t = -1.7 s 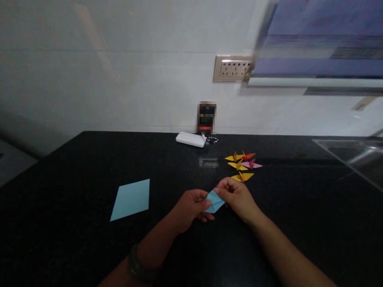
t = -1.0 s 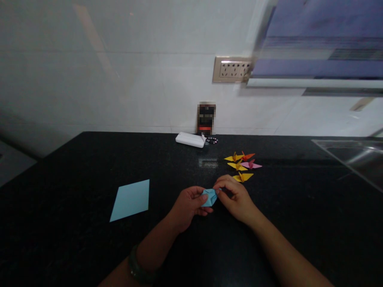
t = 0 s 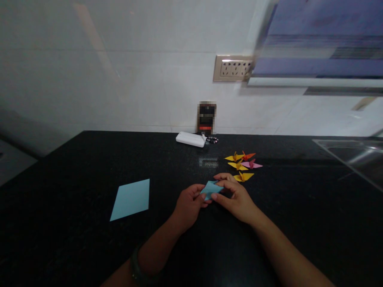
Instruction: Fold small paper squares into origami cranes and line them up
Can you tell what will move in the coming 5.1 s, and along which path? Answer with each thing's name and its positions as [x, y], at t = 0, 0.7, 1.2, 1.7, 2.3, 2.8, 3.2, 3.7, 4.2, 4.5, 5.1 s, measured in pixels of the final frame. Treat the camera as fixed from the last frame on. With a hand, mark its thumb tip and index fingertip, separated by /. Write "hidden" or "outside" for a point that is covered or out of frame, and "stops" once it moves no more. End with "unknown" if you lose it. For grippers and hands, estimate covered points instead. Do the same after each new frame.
left hand: [209, 194]/[211, 190] [212, 197]/[213, 195] [211, 198]/[212, 195] [213, 199]/[215, 193] [213, 197]/[212, 194] [210, 194]/[210, 193] [212, 195]/[212, 190] [209, 193]/[213, 192] [211, 194]/[212, 189] [209, 193]/[213, 190] [200, 181]/[204, 189]
right hand: [214, 195]/[213, 192] [216, 194]/[217, 188] [221, 194]/[217, 193] [224, 189]/[220, 191] [221, 195]/[213, 196] [215, 197]/[208, 195] [214, 199]/[207, 193] [215, 197]/[209, 194] [213, 196]/[211, 197] [215, 193]/[216, 189] [213, 141]/[213, 147]

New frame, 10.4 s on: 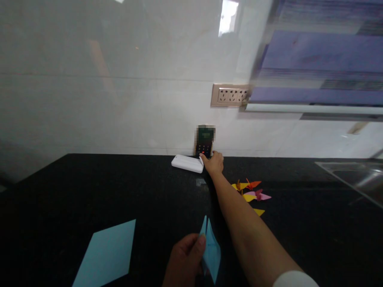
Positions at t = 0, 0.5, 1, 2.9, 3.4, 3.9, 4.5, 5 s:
right hand: [202, 155]/[213, 153] [204, 154]/[212, 155] [204, 154]/[211, 155] [205, 152]/[210, 156] [204, 153]/[211, 156] [203, 153]/[211, 156] [204, 156]/[210, 156] [210, 161]/[209, 162]

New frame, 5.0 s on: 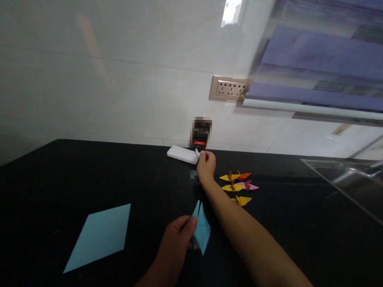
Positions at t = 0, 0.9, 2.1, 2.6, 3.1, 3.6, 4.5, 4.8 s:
partly folded light blue origami crane: [201, 228] [204, 223] [193, 221] [205, 228] [206, 230] [205, 233] stops
left hand: [199, 216]/[200, 231] [198, 219]/[206, 225] [190, 213]/[198, 220] [203, 224]/[209, 226] [208, 230]/[212, 240] [206, 230]/[209, 237] [205, 234]/[210, 229] [204, 232]/[209, 228]
right hand: [205, 153]/[203, 154] [203, 237]/[199, 225] [199, 256]/[198, 249] [211, 230]/[212, 239] [211, 230]/[219, 243] [211, 230]/[209, 232] [213, 231]/[207, 235] [213, 230]/[209, 232]

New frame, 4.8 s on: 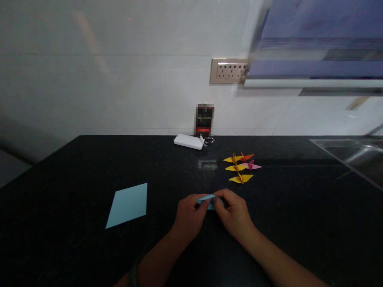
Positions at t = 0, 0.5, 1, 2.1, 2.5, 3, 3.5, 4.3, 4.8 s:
left hand: [208, 199]/[213, 197] [208, 199]/[213, 198] [209, 198]/[210, 201] [204, 194]/[204, 192] [209, 200]/[208, 197] [207, 196]/[209, 192] [210, 197]/[214, 197] [216, 204]/[217, 200] [218, 206]/[218, 203]

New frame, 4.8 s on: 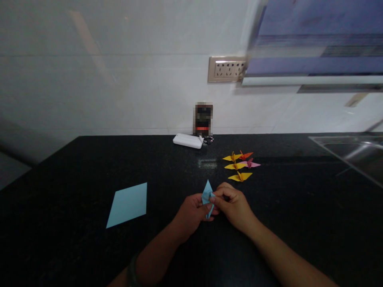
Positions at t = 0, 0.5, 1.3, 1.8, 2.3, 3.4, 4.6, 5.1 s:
partly folded light blue origami crane: [208, 198] [210, 201] [211, 202] [207, 197] [209, 198] [210, 203] [213, 191] [209, 207]
left hand: [217, 204]/[218, 201] [217, 206]/[218, 205] [216, 204]/[218, 206] [208, 196]/[211, 203] [210, 198]/[212, 202] [212, 201]/[213, 206] [209, 195]/[210, 199] [210, 198]/[210, 204]
right hand: [211, 197]/[210, 199] [214, 192]/[214, 201] [212, 196]/[214, 208] [209, 196]/[210, 194] [211, 194]/[214, 202] [219, 186]/[212, 197] [214, 191]/[221, 202] [211, 195]/[215, 200]

